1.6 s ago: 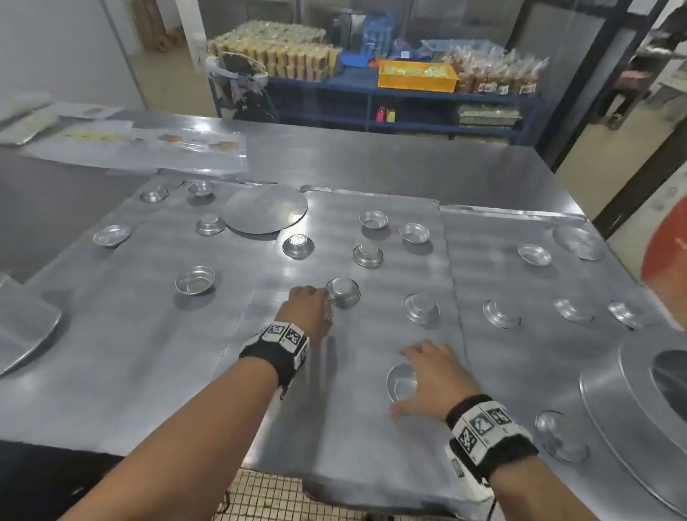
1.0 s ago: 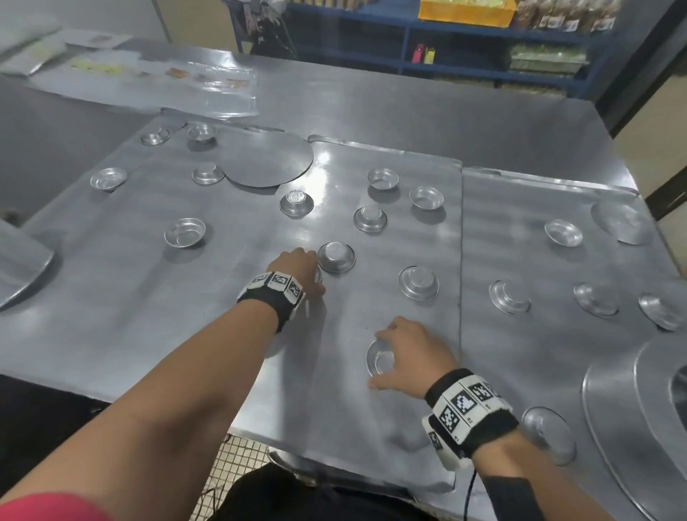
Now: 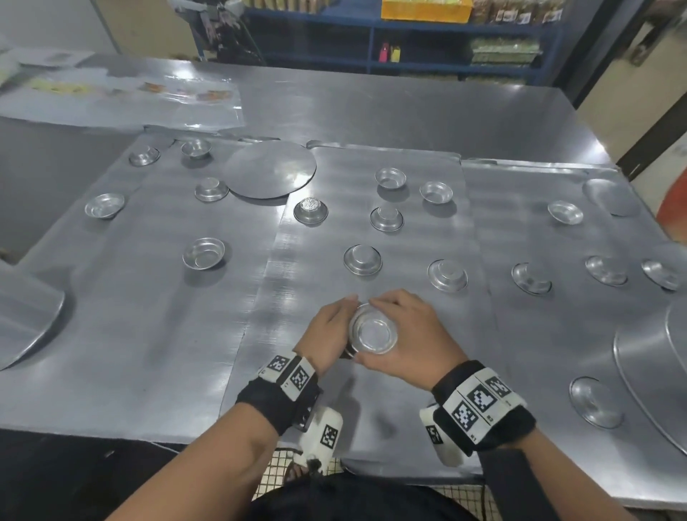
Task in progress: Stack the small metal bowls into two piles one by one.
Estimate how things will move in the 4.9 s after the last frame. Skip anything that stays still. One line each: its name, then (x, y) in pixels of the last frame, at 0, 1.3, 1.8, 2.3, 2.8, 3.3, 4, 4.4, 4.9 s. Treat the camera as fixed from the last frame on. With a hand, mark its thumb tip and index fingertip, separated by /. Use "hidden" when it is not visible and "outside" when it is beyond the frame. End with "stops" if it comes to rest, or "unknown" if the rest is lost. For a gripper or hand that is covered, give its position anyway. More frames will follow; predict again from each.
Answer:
small metal bowl: (375, 331) (495, 351) (513, 363) (488, 356) (441, 365) hidden hidden hidden hidden
small metal bowl: (595, 402) (581, 389) (593, 394) (550, 345) (455, 338) (406, 338) (356, 308) (349, 309) (354, 316)
small metal bowl: (448, 275) (448, 275) (448, 275) (448, 275) (448, 275) (448, 275) (438, 275) (438, 273) (414, 264)
left hand: (359, 296)/(372, 316) (492, 352)/(502, 338) (510, 364)/(514, 351) (489, 348)/(491, 346) (456, 340)/(451, 332) (402, 330)/(412, 322) (360, 317)/(360, 297) (356, 316)/(353, 297) (362, 322)/(356, 305)
right hand: (356, 360)/(365, 304) (566, 395)/(584, 371) (592, 408)/(609, 388) (531, 362)/(570, 329) (454, 367)/(484, 341) (404, 368)/(419, 314) (425, 290)/(434, 267) (434, 283)/(446, 273) (403, 278)/(421, 243)

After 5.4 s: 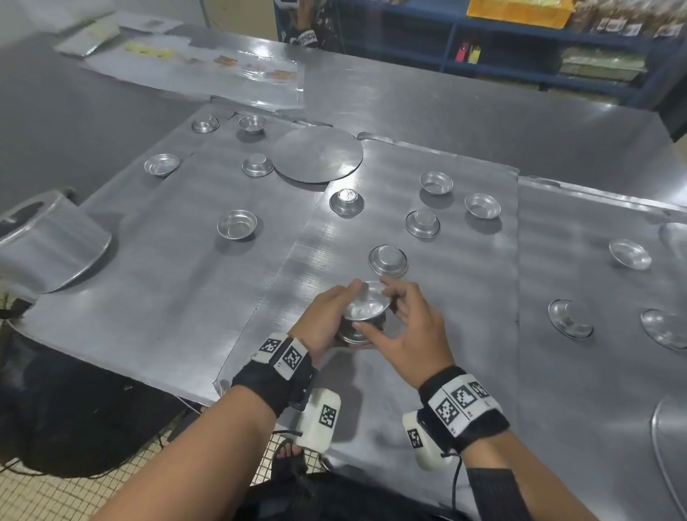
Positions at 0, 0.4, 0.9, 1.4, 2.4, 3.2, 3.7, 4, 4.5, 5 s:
small metal bowl: (366, 301) (342, 304) (326, 306) (324, 309) hidden hidden hidden hidden hidden hidden
small metal bowl: (388, 260) (388, 260) (382, 259) (380, 255) (338, 310) (251, 294) (191, 273) (184, 267) (184, 270) (232, 287)
small metal bowl: (237, 224) (237, 224) (237, 224) (237, 224) (237, 224) (237, 224) (234, 223) (235, 226) (229, 244) (242, 256)
left hand: (361, 281)/(371, 297) (345, 307)/(345, 294) (326, 302)/(328, 287) (324, 305)/(323, 296) (338, 311)/(340, 300) (251, 295)/(252, 284) (190, 272)/(192, 263) (175, 265)/(184, 259) (180, 269)/(185, 263) (216, 234)/(236, 261)
right hand: (357, 328)/(383, 291) (338, 341)/(357, 291) (373, 275)/(383, 242) (371, 268)/(389, 247) (337, 338)/(349, 293) (281, 279)/(281, 254) (226, 239)/(244, 211) (223, 235)/(244, 213) (246, 227)/(238, 229) (257, 240)/(249, 238)

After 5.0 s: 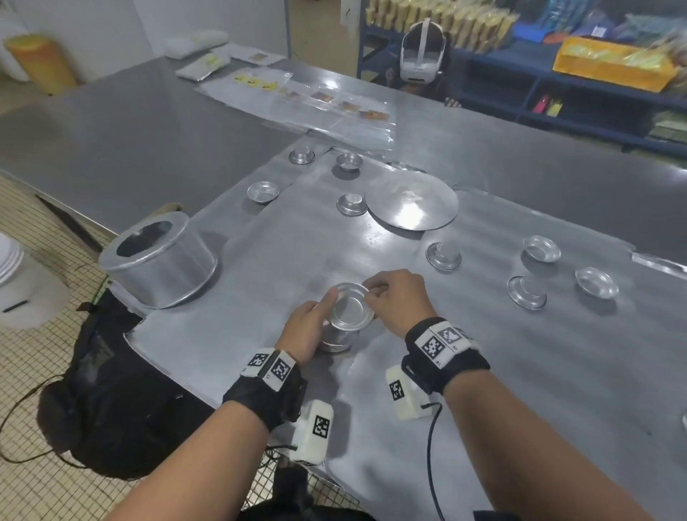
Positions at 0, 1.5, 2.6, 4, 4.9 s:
small metal bowl: (350, 306) (374, 305) (384, 344) hidden hidden
small metal bowl: (443, 256) (440, 254) (393, 319) (256, 271) (254, 279)
left hand: (338, 285)/(340, 308) (375, 304)/(375, 295) (399, 305)/(389, 314) (256, 264)/(256, 262) (249, 273)/(247, 269)
right hand: (373, 294)/(363, 290) (432, 251)/(454, 253) (386, 346)/(412, 304) (270, 208)/(278, 195) (248, 210)/(263, 182)

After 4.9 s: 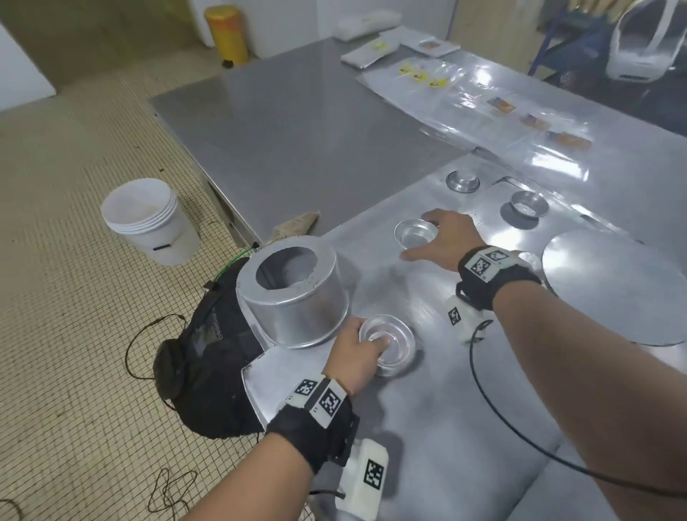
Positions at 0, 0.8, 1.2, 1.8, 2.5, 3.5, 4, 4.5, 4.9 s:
small metal bowl: (415, 233) (493, 444) (501, 458) (452, 372) (437, 350) outside hidden hidden hidden
small metal bowl: (527, 263) (527, 263) (527, 263) (527, 263) (510, 274) outside outside outside outside
left hand: (385, 339)/(382, 330) (491, 447)/(483, 427) (486, 451)/(491, 432) (452, 375)/(451, 363) (434, 350)/(435, 340) outside outside outside outside
right hand: (400, 255)/(423, 219) (483, 514)/(501, 451) outside/(502, 454) (515, 318)/(523, 296) (506, 288)/(529, 270) outside outside outside outside

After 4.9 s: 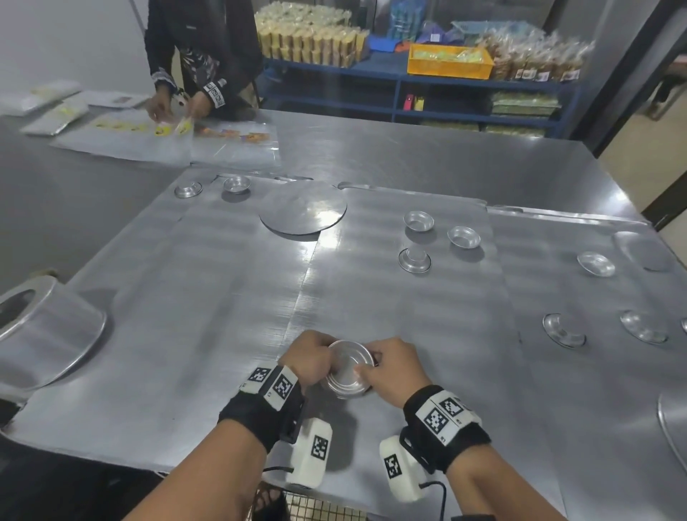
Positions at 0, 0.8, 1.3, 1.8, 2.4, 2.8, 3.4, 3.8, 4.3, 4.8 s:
small metal bowl: (348, 366) (335, 375) stops
small metal bowl: (414, 259) (414, 259) (414, 259) (438, 270) (473, 287) (501, 301) (520, 370) hidden hidden hidden
small metal bowl: (565, 329) (565, 329) (565, 329) (556, 322) (564, 321) (573, 316) (532, 351) (513, 372) (518, 351) (549, 326)
small metal bowl: (643, 325) (643, 325) (643, 325) (643, 325) (643, 325) (643, 325) (643, 325) (643, 325) (643, 325) (629, 318)
left hand: (332, 369)/(355, 360) (343, 350)/(342, 339) (437, 287)/(435, 270) (428, 268)/(422, 259) (467, 269)/(455, 262) (489, 290)/(498, 287) (516, 319)/(531, 344) (502, 371)/(510, 358) (509, 349)/(530, 338) (533, 326)/(556, 315)
right hand: (362, 369)/(354, 364) (353, 364)/(360, 347) (494, 327)/(494, 324) (555, 334)/(563, 323) (562, 330)/(575, 311) (556, 328)/(580, 300) (520, 375)/(559, 340) (511, 404)/(536, 365) (570, 355)/(570, 339) (622, 324)/(646, 320)

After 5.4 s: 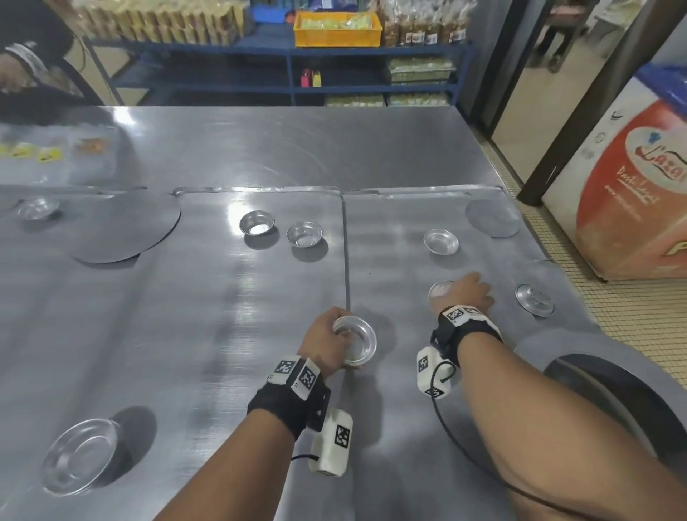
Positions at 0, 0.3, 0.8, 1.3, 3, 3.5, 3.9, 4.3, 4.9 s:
small metal bowl: (353, 341) (336, 358) hidden hidden hidden hidden hidden hidden hidden
small metal bowl: (442, 291) (391, 305) (334, 366) (328, 356) (371, 318) (327, 350) hidden hidden hidden
small metal bowl: (535, 300) (535, 300) (535, 300) (535, 300) (480, 273) (375, 305) (320, 359) (313, 362) (333, 322)
left hand: (342, 342)/(358, 328) (325, 362)/(342, 345) (330, 346)/(337, 355) (323, 359)/(329, 341) (368, 320)/(372, 306) (330, 335)/(332, 336) (323, 336)/(323, 347) (316, 356)/(319, 343) (331, 323)/(334, 311)
right hand: (445, 293)/(469, 283) (373, 314)/(407, 284) (317, 397)/(348, 355) (353, 371)/(350, 343) (486, 268)/(508, 265) (360, 315)/(393, 287) (312, 387)/(340, 350) (335, 372)/(341, 345) (412, 289)/(417, 276)

